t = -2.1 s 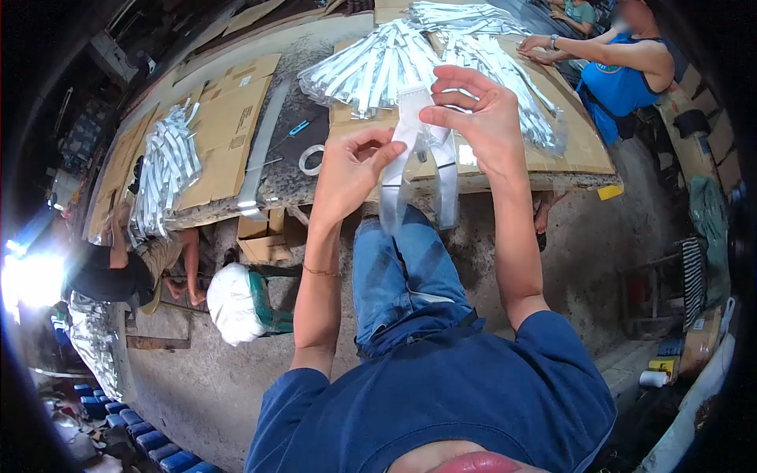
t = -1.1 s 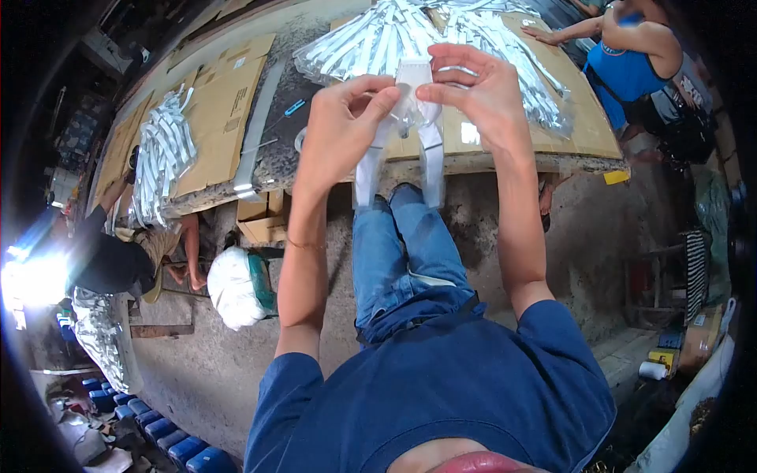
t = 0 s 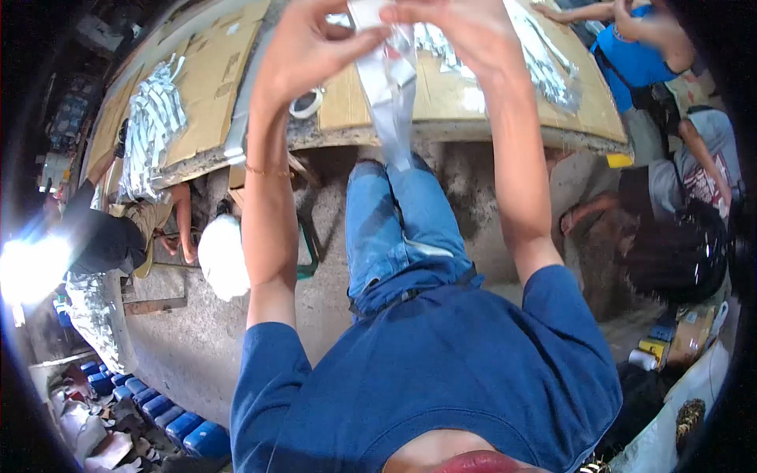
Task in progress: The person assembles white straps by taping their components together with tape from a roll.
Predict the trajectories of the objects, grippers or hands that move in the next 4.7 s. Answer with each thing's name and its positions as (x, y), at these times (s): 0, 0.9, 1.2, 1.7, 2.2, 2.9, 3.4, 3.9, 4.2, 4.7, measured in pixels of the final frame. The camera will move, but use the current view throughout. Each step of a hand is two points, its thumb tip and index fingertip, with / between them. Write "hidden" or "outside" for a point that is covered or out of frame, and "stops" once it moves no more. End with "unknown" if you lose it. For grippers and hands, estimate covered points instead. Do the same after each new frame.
white Y-shaped strap in clear plastic sleeves: (384, 50) (386, 117) (393, 112) (401, 108) (400, 103) (406, 55) (383, 51) (380, 54) (378, 53) (376, 30)
left hand: (383, 30)/(388, 10) (381, 109)/(397, 90) (396, 102)/(405, 90) (401, 104)/(404, 95) (369, 125)/(404, 62) (394, 92)/(394, 88) (359, 67)/(354, 64) (374, 71)/(373, 58) (365, 74)/(362, 69) (363, 35)/(359, 32)
right hand: (384, 14)/outside (405, 105)/(406, 60) (410, 98)/(414, 58) (411, 112)/(419, 58) (412, 112)/(419, 63) (421, 47)/(434, 3) (388, 52)/outside (387, 53)/(398, 1) (388, 52)/outside (384, 34)/outside

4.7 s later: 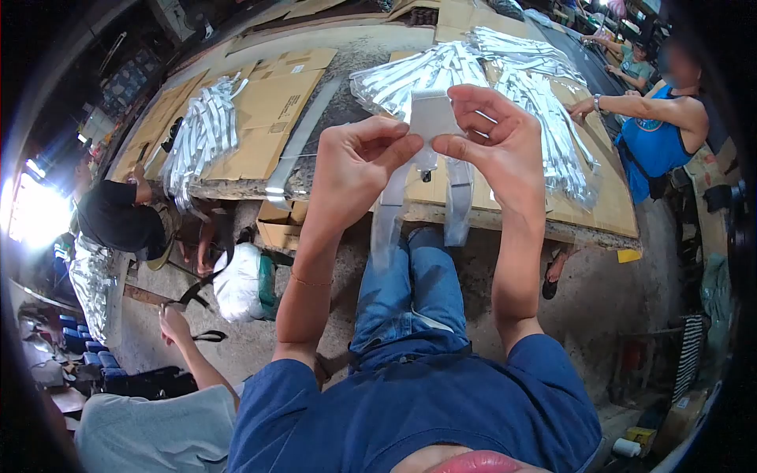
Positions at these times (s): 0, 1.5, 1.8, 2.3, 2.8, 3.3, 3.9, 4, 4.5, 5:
white Y-shaped strap in clear plastic sleeves: (428, 140) (416, 166) (409, 176) (408, 177) (410, 173) (423, 185) (432, 152) (442, 145) (491, 114) (444, 104)
left hand: (418, 142)/(415, 137) (408, 174)/(420, 161) (404, 181)/(366, 120) (398, 183)/(366, 134) (404, 171)/(387, 143) (417, 181)/(444, 166) (410, 163)/(374, 98) (407, 163)/(379, 111) (481, 142)/(455, 86) (468, 117)/(457, 100)
right hand: (434, 145)/(445, 95) (432, 153)/(446, 66) (425, 164)/(450, 76) (426, 169)/(455, 80) (425, 166)/(461, 80) (437, 167)/(482, 82) (449, 138)/(506, 54) (465, 127)/(518, 41) (496, 112)/(524, 27) (458, 93)/(505, 35)

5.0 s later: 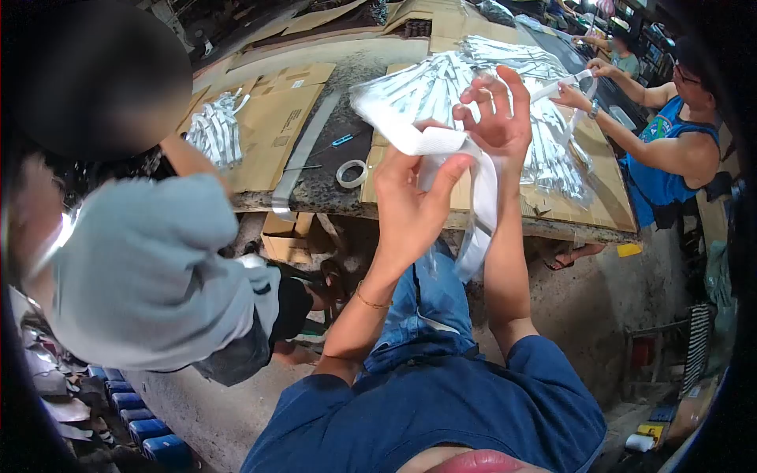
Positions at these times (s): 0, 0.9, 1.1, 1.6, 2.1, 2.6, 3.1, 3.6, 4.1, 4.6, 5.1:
white Y-shaped strap in clear plastic sleeves: (440, 144) (419, 115) (421, 124) (424, 128) (416, 125) (426, 133) (431, 151) (445, 153) (451, 155) (447, 168) (444, 133)
left hand: (464, 158)/(453, 140) (427, 125)/(422, 128) (423, 129)/(421, 132) (396, 117)/(421, 123) (402, 132)/(404, 120) (406, 134)/(389, 122) (408, 159)/(390, 148) (423, 179)/(424, 153) (443, 169)/(434, 156) (430, 145)/(427, 149) (428, 139)/(414, 92)
right hand: (454, 131)/(501, 66) (414, 50)/(432, 16) (444, 120)/(461, 69) (434, 122)/(452, 75) (429, 125)/(447, 71) (432, 129)/(436, 84) (436, 146)/(449, 99) (456, 149)/(458, 103) (476, 135)/(480, 104) (470, 129)/(474, 102) (459, 125)/(462, 91)

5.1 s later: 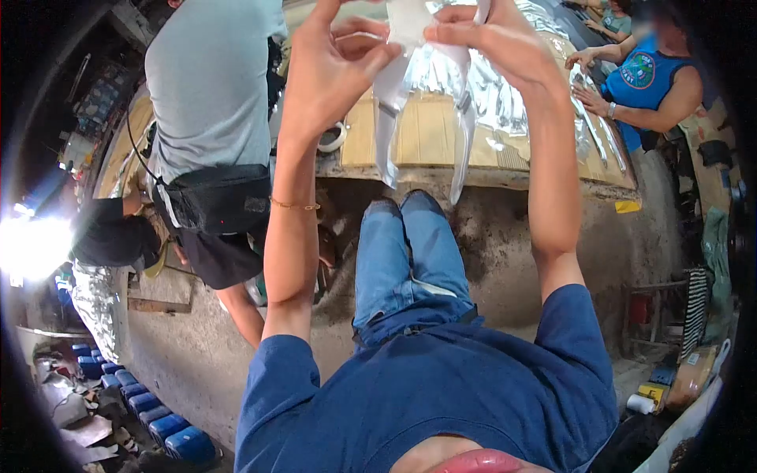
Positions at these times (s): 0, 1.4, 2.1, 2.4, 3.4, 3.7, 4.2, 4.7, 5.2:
white Y-shaped strap in clear plastic sleeves: (416, 41) (420, 70) (410, 76) (407, 82) (393, 73) (383, 80) (381, 98) (393, 102) (405, 95)
left hand: (399, 45)/(379, 1) (400, 66)/(412, 54) (390, 71)/(404, 59) (394, 80)/(414, 67) (374, 62)/(384, 54) (376, 59)/(379, 48) (372, 80)/(373, 80) (388, 83)/(387, 80) (401, 75)/(407, 76)
right hand: (432, 31)/(433, 3) (423, 61)/(422, 8) (406, 71)/outside (410, 78)/outside (438, 50)/outside (546, 126)/(535, 78) (429, 147)/(419, 103) (423, 141)/(417, 103) (419, 82)/(412, 55)

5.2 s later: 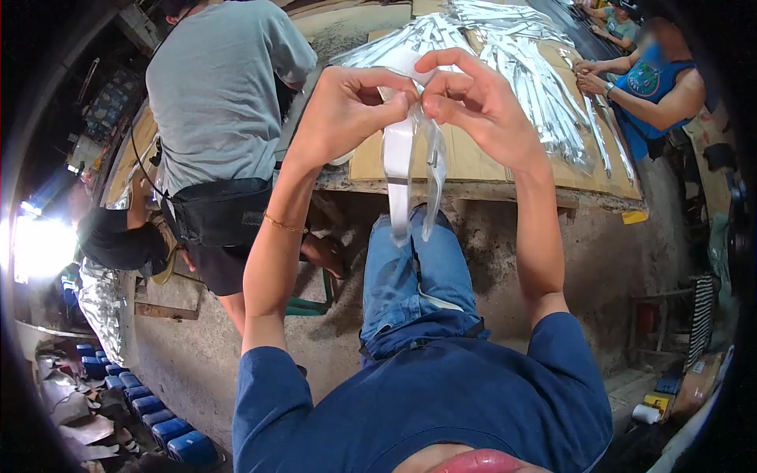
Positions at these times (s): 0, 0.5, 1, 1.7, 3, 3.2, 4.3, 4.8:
white Y-shaped strap in clear plastic sleeves: (412, 116) (413, 109) (407, 114) (413, 103) (411, 82) (403, 64) (402, 7) (417, 11)
left hand: (408, 96)/(414, 96) (407, 93)/(415, 90) (397, 115)/(408, 101) (394, 124)/(416, 94) (404, 92)/(371, 42) (400, 74)/(360, 28) (380, 21)/outside (420, 0)/outside
right hand: (426, 103)/(419, 76) (417, 104)/(426, 66) (416, 105)/(432, 62) (425, 111)/(421, 54) (418, 33)/outside (359, 3)/outside unknown

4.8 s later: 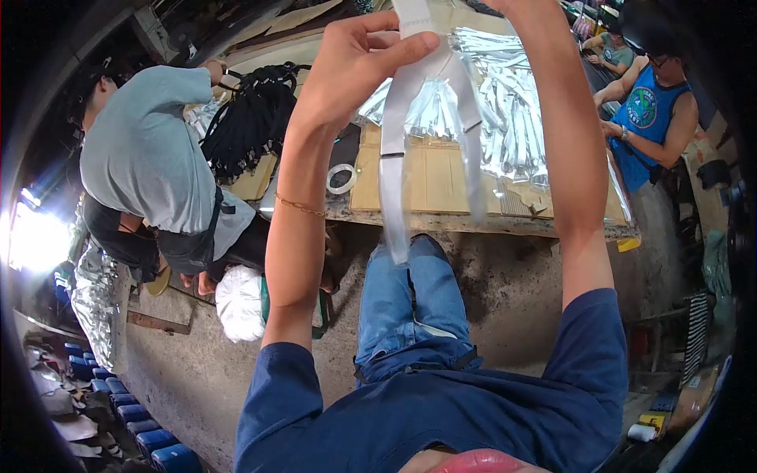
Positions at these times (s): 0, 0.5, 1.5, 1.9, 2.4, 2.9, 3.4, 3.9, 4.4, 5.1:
white Y-shaped strap in clear plastic sleeves: (426, 59) (421, 62) (414, 67) (400, 58) (392, 40) (395, 34) (397, 67) (429, 69) (443, 66) (442, 56)

